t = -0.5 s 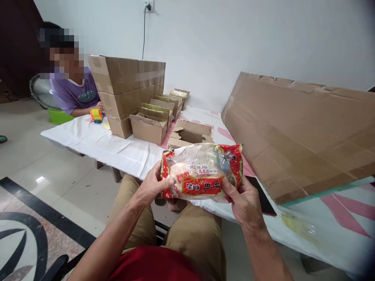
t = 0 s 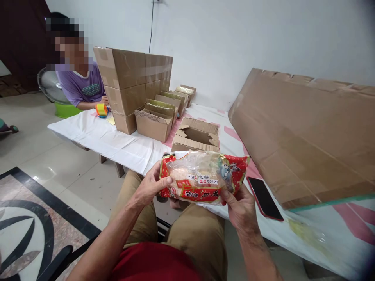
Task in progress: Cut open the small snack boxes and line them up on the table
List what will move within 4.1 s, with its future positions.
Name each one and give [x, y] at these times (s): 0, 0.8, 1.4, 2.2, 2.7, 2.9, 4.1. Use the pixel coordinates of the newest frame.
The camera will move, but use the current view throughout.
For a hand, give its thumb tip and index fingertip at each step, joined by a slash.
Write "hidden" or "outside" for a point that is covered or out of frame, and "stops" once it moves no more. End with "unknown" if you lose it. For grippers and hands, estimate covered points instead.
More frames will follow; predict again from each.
red and clear rice cracker bag: [202, 176] [191, 171] [162, 165] [155, 177] [157, 177] [143, 164] [146, 128]
left hand: [173, 177]/[173, 159] [163, 163]/[161, 157] [140, 156]/[138, 158] [148, 169]/[144, 169] [146, 169]/[142, 169] [126, 157]/[122, 159] [146, 143]/[142, 132]
right hand: [219, 188]/[222, 179] [208, 182]/[210, 180] [190, 174]/[190, 166] [173, 170]/[167, 168] [183, 163]/[182, 165] [187, 170]/[185, 168] [167, 156]/[167, 157]

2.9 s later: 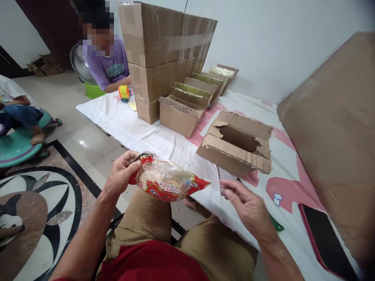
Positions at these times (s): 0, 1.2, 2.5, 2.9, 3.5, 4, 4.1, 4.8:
red and clear rice cracker bag: [167, 180] [171, 122] [174, 122] stops
left hand: [145, 161]/[141, 160] [167, 138]/[165, 125] [174, 163]/[176, 161] [174, 164]/[175, 162] [175, 164]/[175, 163] [175, 165]/[176, 163] [175, 164]/[177, 162] [199, 162]/[199, 144]
right hand: [221, 188]/[216, 183] [191, 158]/[190, 158] [242, 202]/[238, 206] [295, 206]/[296, 212] [286, 203]/[285, 208] [289, 199]/[288, 201] [297, 196]/[292, 198] [254, 176]/[269, 158]

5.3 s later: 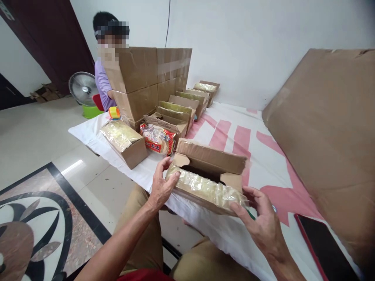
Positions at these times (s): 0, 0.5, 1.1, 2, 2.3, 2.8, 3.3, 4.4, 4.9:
small taped cardboard box with creased flaps: [206, 178] [207, 176] [192, 175] [163, 169] [147, 152] [148, 152] hidden [168, 133] [164, 132]
left hand: [180, 169]/[173, 156] [155, 156]/[152, 152] [151, 172]/[149, 152] [141, 176]/[140, 166] [129, 156]/[126, 149] [146, 173]/[129, 157] unknown
right hand: [235, 197]/[243, 184] [230, 180]/[235, 166] [228, 172]/[223, 162] [179, 188]/[187, 164] [158, 166]/[167, 146] [178, 168]/[182, 157] [180, 169]/[184, 158] [183, 167]/[185, 159] [184, 166]/[185, 161]

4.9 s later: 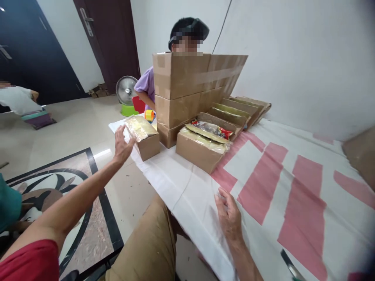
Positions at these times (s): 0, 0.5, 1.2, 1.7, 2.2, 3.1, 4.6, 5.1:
small taped cardboard box: [142, 137] [166, 159] [231, 221] [214, 207] [222, 215] [235, 221] [232, 221] [230, 221]
green utility knife: [291, 267] [291, 267] [291, 267] [291, 267] [291, 267] outside hidden [245, 215]
right hand: [217, 196]/[217, 189] [164, 147]/[169, 142] [351, 273]/[331, 247] unknown

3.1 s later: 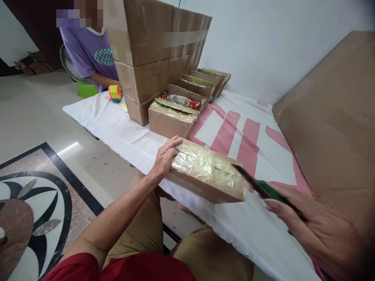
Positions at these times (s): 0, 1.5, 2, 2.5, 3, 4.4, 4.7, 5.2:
small taped cardboard box: [205, 172] [204, 172] [203, 173] [210, 177] [207, 175] [211, 185] [216, 188] [214, 181]
green utility knife: [267, 191] hidden [213, 164] [225, 173] [244, 180] hidden hidden hidden
left hand: [175, 153]/[184, 141] [176, 155]/[183, 142] [176, 156]/[183, 143] [179, 158]/[186, 145] [180, 159]/[187, 146] [167, 171]/[166, 170] [181, 183]/[192, 183] [186, 189]/[199, 188]

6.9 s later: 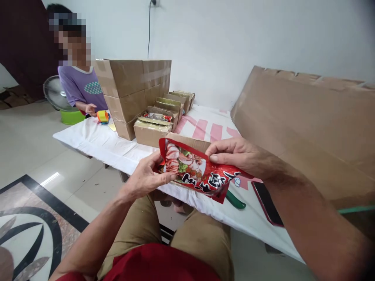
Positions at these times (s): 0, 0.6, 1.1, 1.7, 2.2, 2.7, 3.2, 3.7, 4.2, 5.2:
small taped cardboard box: [192, 144] [192, 144] [192, 144] [192, 144] [192, 144] [192, 144] [192, 144] hidden hidden [142, 134]
red seasoning packet: [195, 169] [211, 132] [253, 66] [127, 114] [147, 141] [152, 142] [152, 142] [153, 137] [152, 135] hidden
left hand: [176, 173]/[174, 154] [184, 137]/[178, 127] [206, 81]/[198, 71] [114, 120]/[117, 115] [139, 143]/[139, 139] [141, 148]/[134, 136] [158, 148]/[152, 135] [157, 144]/[153, 130] [155, 144]/[152, 130] [125, 137]/[124, 139]
right hand: [211, 154]/[209, 160] [243, 132]/[238, 122] [304, 64]/[305, 57] [150, 105]/[154, 91] [162, 135]/[161, 137] [173, 124]/[174, 127] [223, 173]/[219, 171] unknown

